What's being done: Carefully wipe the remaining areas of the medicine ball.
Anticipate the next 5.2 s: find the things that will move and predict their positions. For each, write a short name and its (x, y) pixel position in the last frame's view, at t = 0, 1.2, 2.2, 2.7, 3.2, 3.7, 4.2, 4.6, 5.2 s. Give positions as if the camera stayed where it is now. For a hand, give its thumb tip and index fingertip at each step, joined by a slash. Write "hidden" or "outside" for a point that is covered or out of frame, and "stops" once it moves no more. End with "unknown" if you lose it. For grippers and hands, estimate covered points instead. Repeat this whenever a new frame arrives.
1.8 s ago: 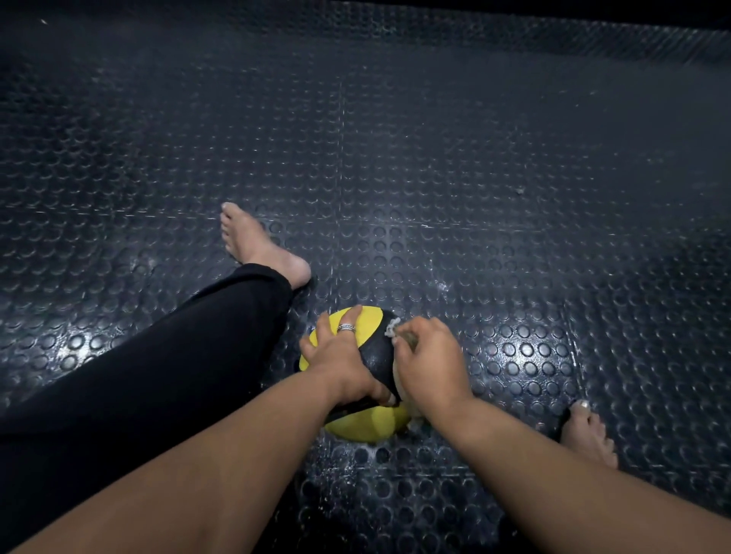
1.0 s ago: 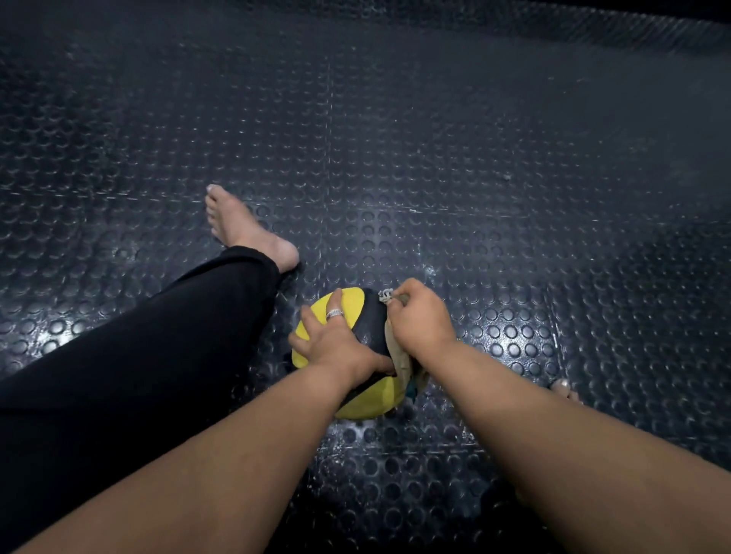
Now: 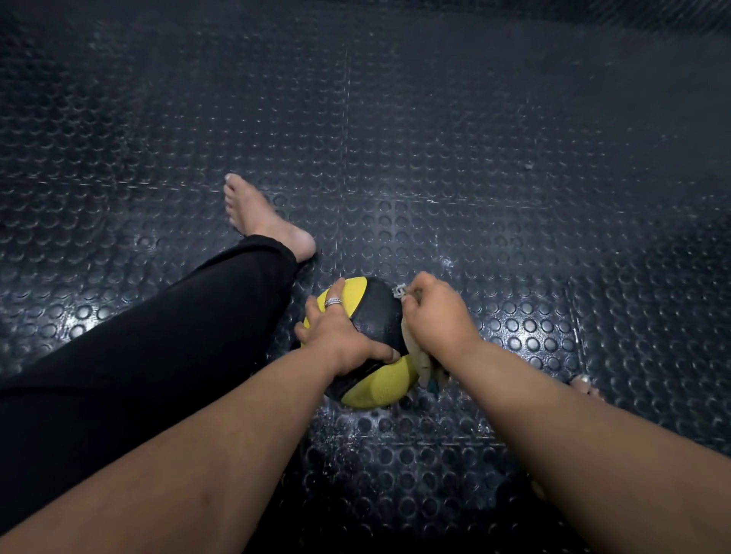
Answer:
yellow and black medicine ball: (362, 342) (350, 351) (349, 347) (349, 348) (345, 347) (346, 347) (349, 351) (355, 352) (350, 360)
beige cloth with teal patch: (419, 352) (391, 352) (374, 319) (407, 349) (395, 356) (401, 356) (466, 361) (432, 378) (441, 424)
left hand: (395, 356)/(338, 276) (385, 388)/(349, 283) (387, 382)/(353, 282) (385, 385)/(354, 285) (377, 383)/(347, 282) (379, 383)/(349, 282) (380, 386)/(347, 286) (364, 338)/(306, 298) (363, 286)/(290, 230)
right hand: (408, 289)/(406, 288) (394, 298)/(390, 297) (388, 321)/(376, 315) (396, 295)/(391, 294) (387, 301)/(381, 301) (395, 302)/(389, 300) (459, 311)/(456, 322) (425, 346)/(422, 352) (420, 386)/(421, 385)

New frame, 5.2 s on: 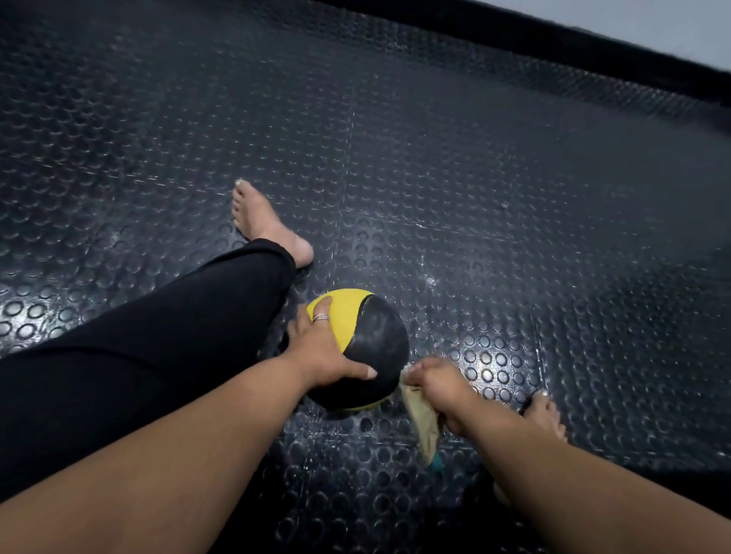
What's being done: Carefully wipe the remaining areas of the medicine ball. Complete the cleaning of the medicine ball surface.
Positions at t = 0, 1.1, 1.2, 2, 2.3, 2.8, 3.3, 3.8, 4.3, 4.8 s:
beige cloth with teal patch: (423, 417) (376, 329) (387, 351) (395, 347) (377, 354) (386, 358) (378, 348) (425, 385) (418, 395) (431, 391)
left hand: (369, 285)/(307, 232) (373, 370)/(360, 284) (379, 381)/(363, 288) (371, 381)/(357, 287) (370, 381)/(356, 288) (377, 381)/(366, 291) (378, 373)/(364, 285) (371, 370)/(347, 284) (369, 333)/(329, 280) (369, 353)/(344, 281)
right hand: (405, 383)/(408, 381) (379, 329)/(375, 322) (387, 309)/(383, 304) (391, 302)/(385, 298) (378, 312)/(370, 305) (384, 313)/(380, 309) (376, 299)/(374, 296) (423, 343)/(422, 349) (411, 356)/(403, 361) (411, 343)/(407, 336)

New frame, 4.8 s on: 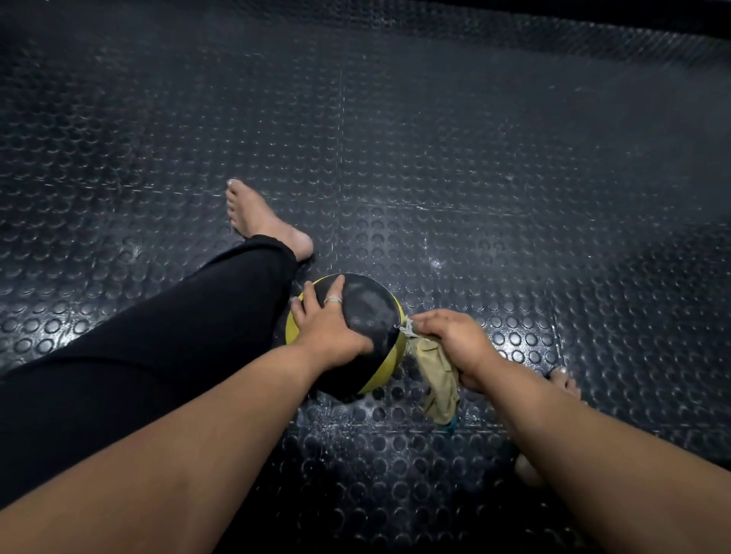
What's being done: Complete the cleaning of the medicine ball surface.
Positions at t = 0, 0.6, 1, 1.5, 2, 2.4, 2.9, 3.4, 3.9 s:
yellow and black medicine ball: (346, 336) (341, 331) (342, 328) (343, 322) stops
beige cloth with teal patch: (436, 377) (383, 358) (385, 370) (383, 364) (393, 344) (398, 347) (383, 354) (392, 355) (411, 332)
left hand: (371, 343)/(341, 272) (371, 366)/(346, 271) (369, 361)/(344, 269) (372, 347)/(344, 261) (380, 340)/(346, 259) (372, 340)/(339, 258) (373, 324)/(333, 251) (382, 326)/(339, 255) (385, 332)/(338, 257)
right hand: (413, 329)/(409, 323) (391, 317)/(394, 301) (388, 313)/(385, 307) (384, 306)/(383, 306) (400, 294)/(401, 294) (390, 288)/(391, 289) (382, 290)/(379, 290) (385, 296)/(381, 294) (396, 284)/(391, 284)

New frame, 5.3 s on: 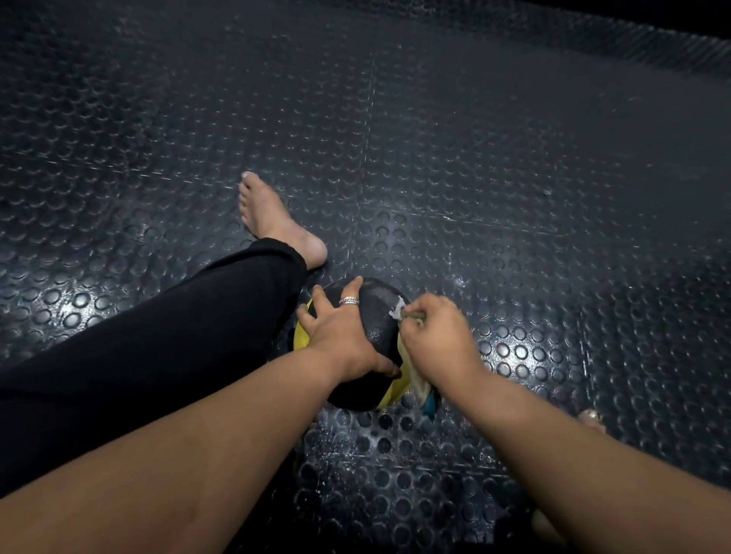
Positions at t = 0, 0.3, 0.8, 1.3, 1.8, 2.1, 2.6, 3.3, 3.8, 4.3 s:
beige cloth with teal patch: (415, 371) (411, 369) (413, 374) (420, 370) (388, 329) (405, 347) (429, 371) (426, 349) (410, 355) (403, 302)
left hand: (400, 368)/(358, 272) (393, 369)/(356, 272) (401, 374)/(366, 277) (406, 389)/(374, 286) (391, 385)/(369, 286) (400, 387)/(372, 284) (390, 379)/(365, 279) (401, 377)/(373, 278) (398, 371)/(370, 273) (404, 382)/(379, 280)
right hand: (410, 311)/(402, 305) (406, 308)/(401, 295) (412, 316)/(408, 308) (423, 314)/(417, 310) (398, 332)/(390, 326) (411, 359)/(405, 355) (430, 368)/(425, 368) (425, 302)/(422, 306) (413, 290)/(407, 291) (414, 301)/(407, 298)

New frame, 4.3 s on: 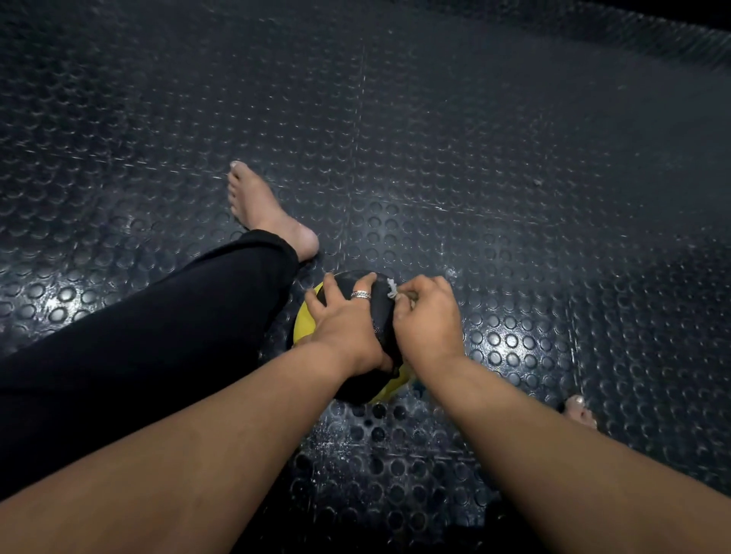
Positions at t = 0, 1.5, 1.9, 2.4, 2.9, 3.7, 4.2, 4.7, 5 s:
yellow and black medicine ball: (355, 337) (358, 335) (357, 338) (359, 337) (360, 337) (355, 345) (358, 347) (363, 360) (366, 362)
beige cloth with teal patch: (396, 292) (407, 294) (389, 302) (425, 326) (413, 332) (398, 343) (390, 315) (430, 386) (450, 394)
left hand: (398, 371)/(372, 271) (399, 367)/(375, 269) (392, 362)/(376, 271) (398, 374)/(382, 276) (399, 376)/(383, 275) (388, 389)/(378, 287) (385, 386)/(377, 278) (405, 379)/(350, 272) (406, 387)/(352, 288)
right hand: (407, 291)/(400, 289) (415, 294)/(410, 294) (395, 303)/(388, 297) (409, 280)/(403, 284) (401, 272)/(393, 275) (411, 308)/(398, 293) (406, 319)/(392, 313) (434, 343)/(425, 340) (447, 339)/(437, 332)

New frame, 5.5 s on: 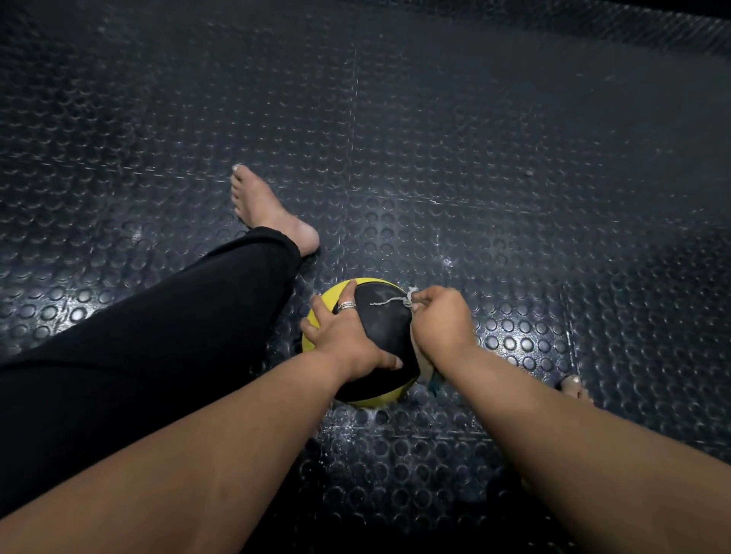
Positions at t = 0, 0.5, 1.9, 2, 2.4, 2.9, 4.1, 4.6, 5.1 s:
beige cloth with teal patch: (421, 354) (384, 318) (374, 314) (373, 305) (370, 306) (391, 306) (421, 332) (421, 332) (440, 349)
left hand: (401, 362)/(351, 277) (393, 360)/(345, 277) (385, 343)/(357, 276) (386, 338)/(356, 274) (404, 364)/(355, 278) (403, 369)/(362, 281) (398, 370)/(359, 281) stops
right hand: (422, 305)/(411, 297) (404, 320)/(393, 315) (385, 320)/(373, 320) (384, 305)/(375, 303) (387, 309)/(373, 307) (403, 303)/(393, 301) (409, 292)/(400, 284) (409, 286)/(405, 280) (432, 321)/(426, 310)

